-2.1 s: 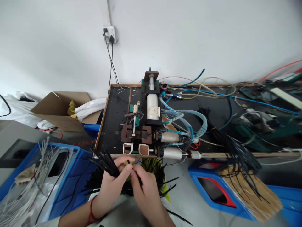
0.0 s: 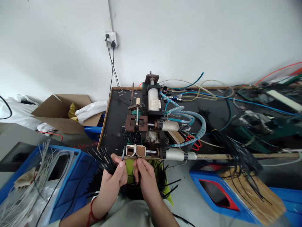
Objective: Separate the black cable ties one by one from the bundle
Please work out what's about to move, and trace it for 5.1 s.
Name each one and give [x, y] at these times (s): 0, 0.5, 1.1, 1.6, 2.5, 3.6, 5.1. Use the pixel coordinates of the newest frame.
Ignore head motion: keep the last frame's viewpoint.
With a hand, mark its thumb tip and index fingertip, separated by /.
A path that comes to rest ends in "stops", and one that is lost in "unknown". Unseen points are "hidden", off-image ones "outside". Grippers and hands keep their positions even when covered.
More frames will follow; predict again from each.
bundle of black cable ties: [108, 164] [112, 170] [112, 169] [110, 165] [106, 157] [112, 171] [106, 155]
black cable tie: [124, 153] [130, 161] [145, 164] [134, 165] [137, 156] hidden hidden
black cable tie: hidden hidden hidden hidden [114, 147] [128, 161] [140, 156]
left hand: [123, 160]/[121, 166] [128, 167]/[125, 171] [128, 165]/[134, 169] unknown
right hand: [139, 159]/[133, 168] [183, 196]/[190, 218] [145, 166]/[140, 172] [138, 169]/[134, 182] [136, 158]/[136, 167] [166, 185]/[161, 187] [142, 161]/[139, 173]

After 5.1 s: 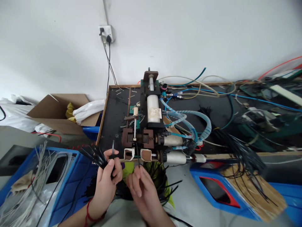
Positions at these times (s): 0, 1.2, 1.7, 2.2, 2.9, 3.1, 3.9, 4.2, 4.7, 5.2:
bundle of black cable ties: [101, 161] [99, 162] [102, 170] [119, 177] [105, 169] [101, 164] [106, 166] [102, 163] [100, 167] [102, 178]
black cable tie: [139, 161] [135, 161] [141, 174] hidden hidden hidden hidden hidden hidden hidden
black cable tie: hidden [111, 150] [120, 156] [142, 178] [132, 170] [138, 161] [135, 159] [135, 158] [135, 160] hidden
black cable tie: hidden hidden hidden hidden hidden hidden hidden [110, 152] [110, 154] [120, 163]
left hand: [113, 157]/[117, 154] [113, 158]/[112, 161] [118, 165]/[117, 168] [134, 184]/[136, 191] [121, 162]/[122, 159] [112, 161]/[117, 157] [105, 159]/[112, 165] [110, 158]/[112, 165] [110, 160]/[111, 169] [118, 172]/[121, 180]
right hand: [141, 166]/[137, 179] [137, 163]/[135, 173] [144, 184]/[137, 200] [146, 185]/[140, 184] [136, 174]/[131, 187] [139, 166]/[136, 178] [137, 161]/[134, 172] [137, 161]/[135, 173] [138, 161]/[134, 172] [146, 180]/[147, 192]

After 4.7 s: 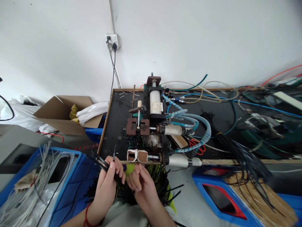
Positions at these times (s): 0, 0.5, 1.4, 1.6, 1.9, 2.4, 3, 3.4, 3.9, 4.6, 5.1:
bundle of black cable ties: [105, 166] [106, 177] [106, 170] [108, 168] [111, 165] [112, 162] [106, 166] [109, 175] [114, 178] [116, 178] [110, 176]
black cable tie: [114, 154] [123, 164] [126, 175] [130, 172] [140, 163] [141, 164] [138, 165] [143, 177] [166, 189] hidden hidden
black cable tie: hidden hidden hidden hidden hidden hidden hidden hidden [126, 163] [131, 165] [152, 168]
left hand: [114, 160]/[115, 169] [121, 172]/[124, 180] [124, 163]/[125, 158] unknown
right hand: [140, 162]/[137, 173] [148, 182]/[149, 195] [128, 181]/[128, 192] [133, 179]/[130, 187] [140, 169]/[138, 177] [141, 168]/[139, 176] [142, 168]/[137, 176] [146, 189]/[145, 196] [166, 201]/[163, 206] [169, 184]/[173, 202] [145, 170]/[138, 174]

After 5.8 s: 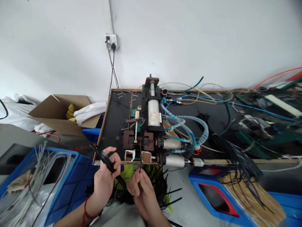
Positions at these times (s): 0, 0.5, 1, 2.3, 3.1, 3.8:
bundle of black cable ties: [107, 163] [106, 161] [105, 162] [112, 183] [104, 170] [110, 162]
black cable tie: [141, 163] [135, 166] [135, 167] hidden hidden hidden
black cable tie: hidden hidden hidden [131, 174] [129, 175] [134, 163]
left hand: [105, 159]/[116, 152] [109, 156]/[118, 150] [111, 157]/[110, 160] [125, 177]/[128, 184] [124, 163]/[125, 160] [107, 159]/[120, 154]
right hand: [140, 172]/[136, 183] [135, 172]/[134, 182] [135, 171]/[135, 182] [167, 193]/[164, 195] [131, 180]/[127, 193] [133, 169]/[132, 178]

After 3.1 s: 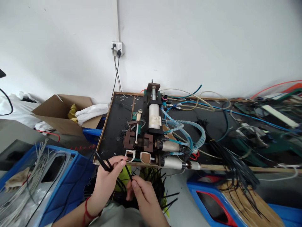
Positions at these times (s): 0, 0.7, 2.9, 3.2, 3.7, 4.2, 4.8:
bundle of black cable ties: [106, 166] [112, 160] [114, 172] [112, 166] [114, 160] [112, 160] [113, 164]
black cable tie: [129, 173] [134, 163] hidden hidden hidden hidden hidden
black cable tie: hidden hidden [127, 169] [129, 172] [136, 163] stops
left hand: [124, 161]/[126, 159] [109, 156]/[121, 152] [127, 168]/[130, 163] [126, 161]/[127, 156] [111, 155]/[121, 158] [111, 155]/[116, 159] [118, 161]/[120, 167]
right hand: [130, 178]/[126, 191] [133, 168]/[132, 176] [132, 176]/[126, 181] [132, 176]/[127, 187] [136, 166]/[135, 174] stops

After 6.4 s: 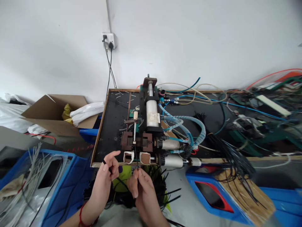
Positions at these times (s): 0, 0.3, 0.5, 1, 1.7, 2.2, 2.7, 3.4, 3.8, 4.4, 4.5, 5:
black cable tie: [107, 166] [107, 168] [105, 165] [108, 166] [125, 179] [126, 179] [141, 170] [137, 164] [136, 164] stops
left hand: [107, 160]/[119, 153] [107, 159]/[119, 156] [104, 160]/[116, 152] [109, 163]/[115, 158] [124, 172]/[125, 173] [123, 159]/[121, 169] [110, 153]/[117, 159] [108, 157]/[112, 165] [109, 157]/[113, 165] [109, 158]/[113, 166] [109, 158]/[114, 166] [110, 181]/[117, 178]
right hand: [140, 168]/[135, 179] [139, 165]/[134, 176] [137, 165]/[133, 176] [138, 165]/[132, 175] [175, 203]/[177, 214] [130, 187]/[128, 197] [142, 174]/[139, 190] [140, 166]/[140, 179] [139, 165]/[140, 179] [139, 165]/[138, 179] [138, 165]/[137, 179] [137, 165]/[134, 180]

